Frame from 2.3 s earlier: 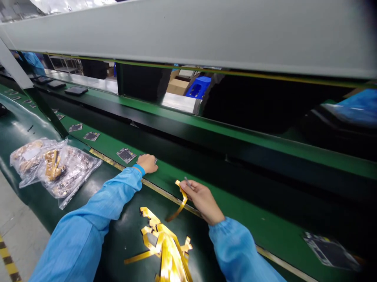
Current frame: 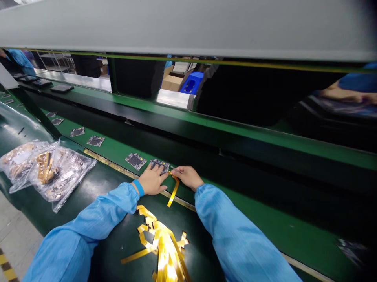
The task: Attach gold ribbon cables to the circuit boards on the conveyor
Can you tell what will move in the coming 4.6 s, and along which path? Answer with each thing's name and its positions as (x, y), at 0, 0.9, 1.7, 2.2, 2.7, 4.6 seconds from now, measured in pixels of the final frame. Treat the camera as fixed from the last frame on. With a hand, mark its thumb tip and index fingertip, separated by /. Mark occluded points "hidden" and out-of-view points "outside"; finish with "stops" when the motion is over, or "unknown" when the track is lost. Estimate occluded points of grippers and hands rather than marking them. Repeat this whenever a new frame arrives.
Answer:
gold ribbon cable: (176, 187) (186, 196) (176, 191) stops
dark circuit board: (160, 165) (167, 169) (169, 177) stops
dark circuit board: (135, 161) (135, 161) (135, 161) (135, 161) (156, 172) (169, 178)
small dark tweezers: hidden hidden (169, 207) (165, 222) (183, 193) hidden
left hand: (167, 187)/(168, 173) (179, 193)/(177, 176) (154, 182)/(154, 180) (147, 182)/(147, 182) (163, 176)/(160, 172) (167, 188)/(170, 186)
right hand: (169, 171)/(172, 176) (178, 174)/(177, 176) (162, 206)/(163, 210) (154, 222)/(160, 231) (173, 193)/(173, 193) (181, 186)/(183, 190)

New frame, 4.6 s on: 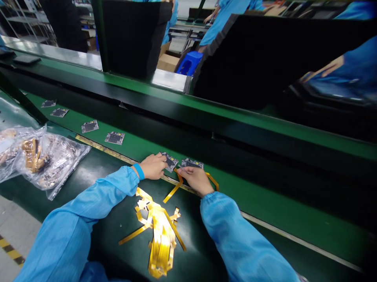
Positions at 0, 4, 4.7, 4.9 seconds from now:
gold ribbon cable: (177, 186) hidden (275, 207) (275, 207)
gold ribbon cable: hidden (176, 191) (175, 182) (176, 180)
dark circuit board: (169, 161) hidden (240, 180) (240, 180)
dark circuit board: (115, 138) (115, 138) (115, 138) (165, 150)
small dark tweezers: hidden (175, 173) (180, 165) (177, 161)
left hand: (162, 171)/(165, 169) (161, 170)/(162, 173) (159, 161)/(160, 165) (149, 150)/(150, 146)
right hand: (176, 169)/(177, 172) (166, 175)/(167, 177) (172, 163)/(169, 167) (171, 161)/(169, 162)

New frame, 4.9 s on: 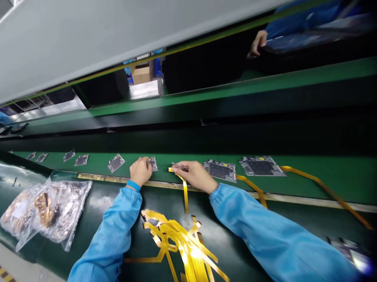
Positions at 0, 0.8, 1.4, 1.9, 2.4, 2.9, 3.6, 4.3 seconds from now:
gold ribbon cable: (185, 186) (184, 182) (189, 184) (196, 185) (200, 187) (205, 191) (214, 201) (239, 182)
dark circuit board: (152, 164) (158, 165) (158, 164) (161, 163) (166, 165) (172, 166) (185, 168) (212, 169)
dark circuit board: (116, 163) (116, 163) (116, 163) (116, 163) (116, 163) (116, 163) (116, 163) (157, 163)
small dark tweezers: (178, 166) (171, 163) (177, 163) (180, 164) hidden hidden hidden (159, 229)
left hand: (148, 164)/(149, 160) (153, 167)/(158, 164) (164, 178)/(168, 169) (168, 179)/(171, 170) (184, 184)/(180, 169) (191, 185)/(184, 169) (180, 177)/(182, 171) (158, 176)/(160, 176)
right hand: (170, 168)/(171, 170) (166, 166)/(167, 168) (171, 165)/(172, 168) (175, 166)/(176, 168) (180, 167)/(180, 169) (183, 165)/(182, 167) (192, 168)/(193, 170) (156, 232)/(160, 230)

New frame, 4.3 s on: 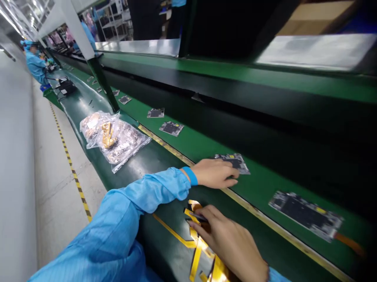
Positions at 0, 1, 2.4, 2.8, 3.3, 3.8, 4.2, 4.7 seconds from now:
gold ribbon cable: (194, 219) (261, 233) (282, 212) (281, 213) (296, 223) (308, 232) (331, 245) (342, 264)
dark circuit board: (234, 163) (258, 170) hidden (281, 177) (285, 181) (285, 183) (289, 187) (298, 193)
small dark tweezers: (197, 219) (277, 214) (299, 188) (293, 190) (306, 195) hidden hidden hidden
left hand: (236, 180)/(234, 180) (245, 179)/(245, 172) (265, 178)/(259, 178) (252, 185)/(253, 186) (269, 205)/(276, 194) (299, 228)/(298, 201) (318, 237)/(305, 205) (327, 246)/(317, 213)
right hand: (192, 218)/(196, 219) (256, 207)/(249, 203) (279, 183)/(275, 187) (274, 184)/(275, 189) (286, 190)/(286, 195) (302, 198)/(295, 201) (329, 201)/(307, 202) (326, 211)/(321, 214)

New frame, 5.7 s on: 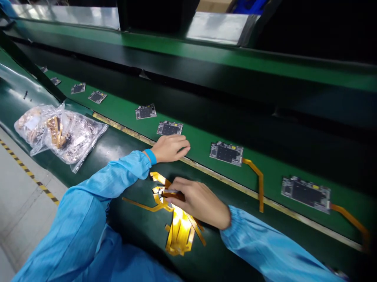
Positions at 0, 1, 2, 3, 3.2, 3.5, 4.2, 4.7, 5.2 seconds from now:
gold ribbon cable: hidden (238, 168) (253, 160) (252, 168) (255, 170) (258, 172) (278, 181) (280, 183) (282, 185)
dark circuit board: (170, 128) (170, 128) hidden (208, 137) (209, 137) (211, 139) (220, 142) (224, 144) (224, 145)
small dark tweezers: (173, 193) (230, 159) (227, 139) (222, 143) (224, 143) (227, 144) (236, 148) (239, 148) (243, 151)
left hand: (188, 147)/(185, 149) (209, 173)/(200, 176) (202, 139)/(195, 136) (197, 155)/(199, 147) (198, 156)/(200, 148) (199, 157)/(203, 149) (207, 162)/(212, 153) (216, 167)/(218, 155) (235, 175)/(238, 154)
right hand: (167, 197)/(167, 195) (216, 159)/(212, 158) (217, 138)/(215, 146) (213, 141)/(210, 143) (214, 141)/(212, 144) (217, 143)/(214, 145) (226, 147)/(223, 150) (229, 148)/(227, 151) (235, 151)/(232, 154)

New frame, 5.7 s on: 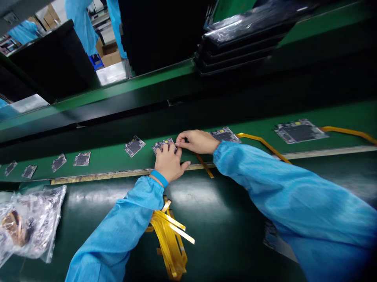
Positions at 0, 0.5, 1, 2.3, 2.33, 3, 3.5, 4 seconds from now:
gold ribbon cable: (203, 163) (210, 164) (187, 158) stops
gold ribbon cable: hidden hidden hidden (164, 165) (166, 165) (166, 167) (172, 166) (176, 166)
dark circuit board: (165, 146) (175, 145) (203, 143) stops
dark circuit board: (135, 146) (135, 146) (127, 157) (126, 157) (127, 156) (139, 154) (145, 154) (146, 153)
small dark tweezers: (173, 155) (168, 172) (161, 193) (163, 149) (164, 148) (163, 149) (168, 148) (172, 148)
left hand: (189, 161)/(178, 146) (182, 155)/(177, 149) (136, 158)/(141, 146) (147, 155)/(146, 154) (148, 155)/(146, 154) (144, 158)/(147, 157) (148, 160)/(151, 158) (167, 168)/(164, 154)
right hand: (177, 143)/(177, 144) (183, 142)/(185, 144) (159, 193)/(158, 195) (152, 154)/(154, 154) (153, 153)/(155, 153) (158, 153)/(159, 155) (161, 153)/(162, 155) (166, 152)/(166, 154)

